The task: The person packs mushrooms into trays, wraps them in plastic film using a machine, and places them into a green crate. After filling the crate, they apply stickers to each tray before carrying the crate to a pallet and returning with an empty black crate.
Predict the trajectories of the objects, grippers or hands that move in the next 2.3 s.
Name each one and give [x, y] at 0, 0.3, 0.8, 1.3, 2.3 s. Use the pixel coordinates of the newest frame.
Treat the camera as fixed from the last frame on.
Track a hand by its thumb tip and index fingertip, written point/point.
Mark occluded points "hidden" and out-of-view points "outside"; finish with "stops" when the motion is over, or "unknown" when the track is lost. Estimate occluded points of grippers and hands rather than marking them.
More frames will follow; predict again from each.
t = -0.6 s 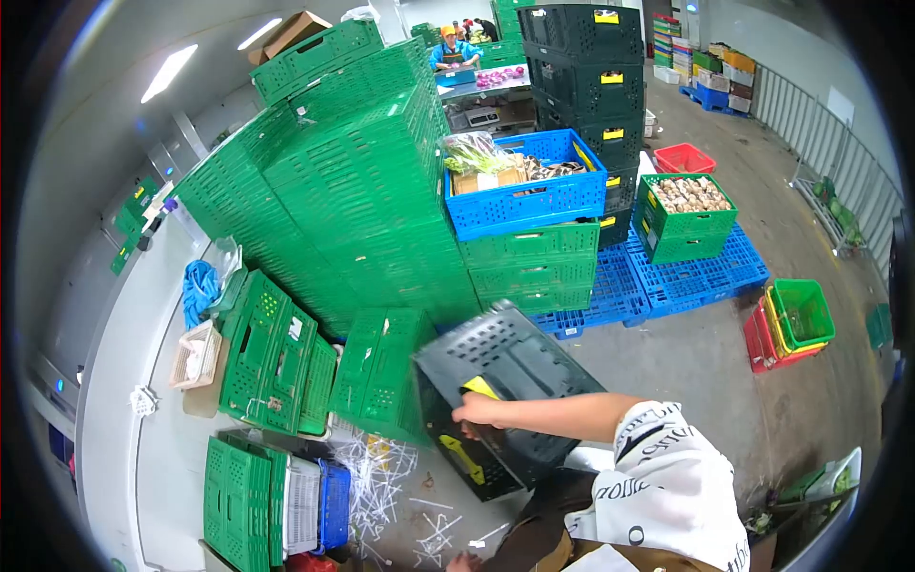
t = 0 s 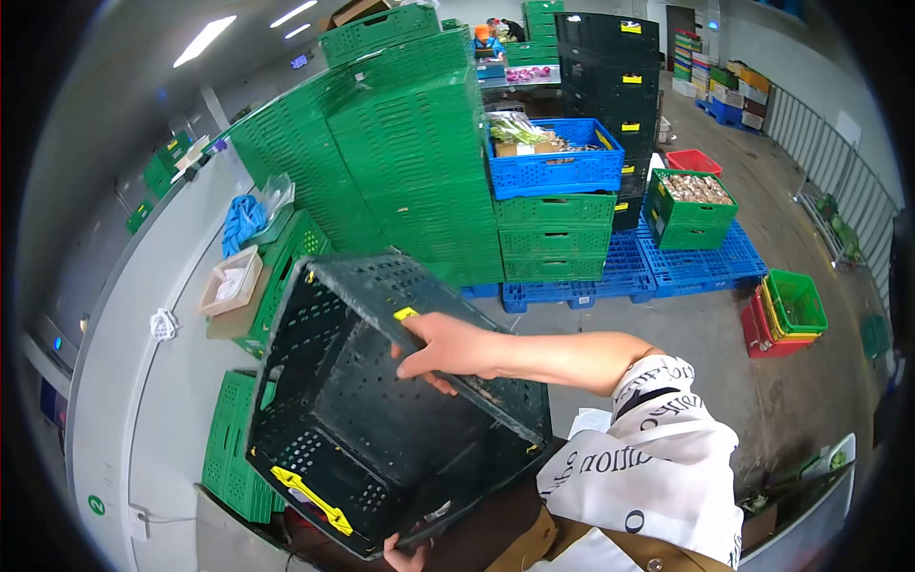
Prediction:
black plastic crate: [393, 400] [333, 411] [252, 452] [255, 478] [258, 541]
left hand: [401, 536]/[394, 531] [349, 546]/[354, 538] [292, 531]/[294, 530] [284, 554]/[287, 551] outside
right hand: [400, 373]/[398, 358] [338, 372]/[339, 358] [272, 350]/[272, 340] [278, 369]/[274, 365] [225, 455]/[227, 456]

